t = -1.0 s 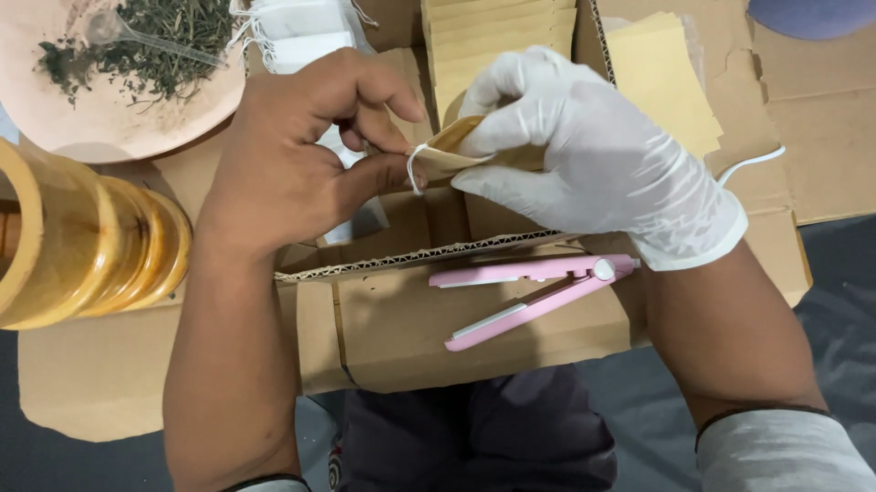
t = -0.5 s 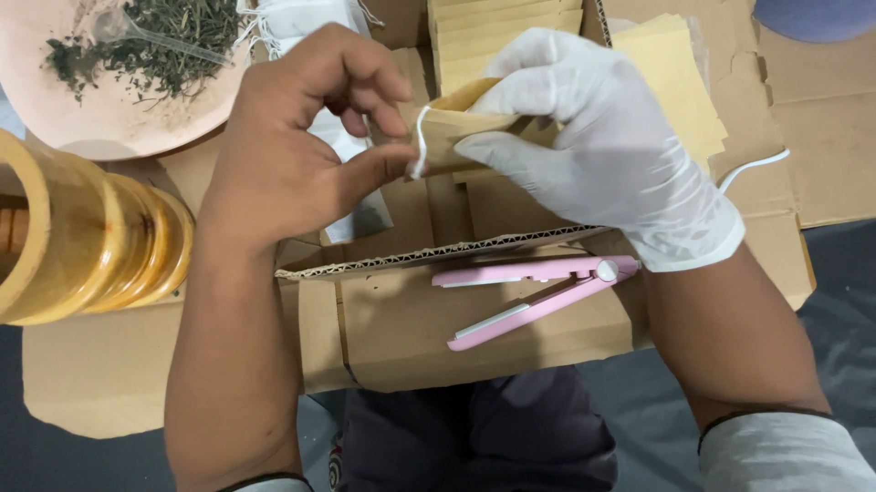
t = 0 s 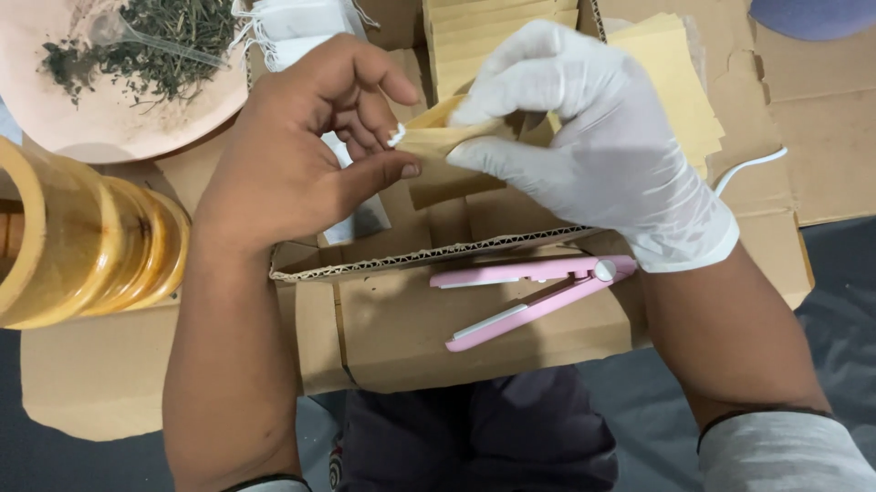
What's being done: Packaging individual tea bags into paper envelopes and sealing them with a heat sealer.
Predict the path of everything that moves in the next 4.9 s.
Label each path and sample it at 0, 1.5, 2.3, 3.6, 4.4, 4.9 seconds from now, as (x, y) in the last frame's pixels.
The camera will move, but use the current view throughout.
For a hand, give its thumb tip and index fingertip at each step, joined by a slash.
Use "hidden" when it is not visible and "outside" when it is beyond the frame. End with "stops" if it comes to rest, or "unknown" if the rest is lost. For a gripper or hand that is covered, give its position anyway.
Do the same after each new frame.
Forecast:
tan paper envelope: (449, 150) (435, 158) (431, 156) (425, 151) (421, 160) (439, 155)
left hand: (422, 160)/(407, 104) (423, 164)/(410, 129) (428, 161)/(411, 125) (433, 160)/(420, 120) (417, 128)/(381, 79) (407, 124)/(373, 107)
right hand: (449, 156)/(459, 129) (470, 124)/(466, 57) (469, 129)/(464, 57) (468, 126)/(462, 65) (465, 118)/(459, 75) (480, 92)/(483, 65)

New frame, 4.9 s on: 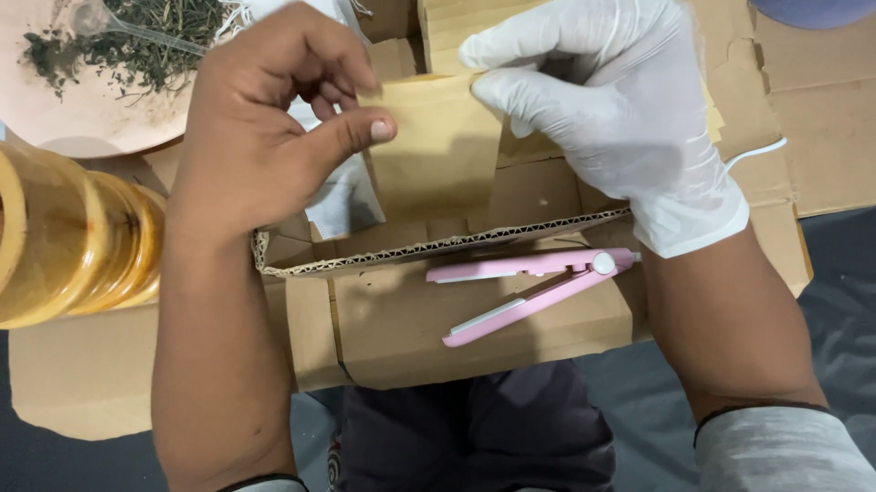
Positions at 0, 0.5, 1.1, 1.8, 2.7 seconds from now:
left hand: (400, 114)/(364, 97) (404, 125)/(376, 107) (411, 134)/(402, 99) (412, 139)/(392, 119) (408, 135)/(381, 113)
right hand: (475, 81)/(478, 53) (511, 93)/(515, 48) (527, 330)/(527, 284) (495, 177)/(472, 172) (451, 113)/(463, 92)

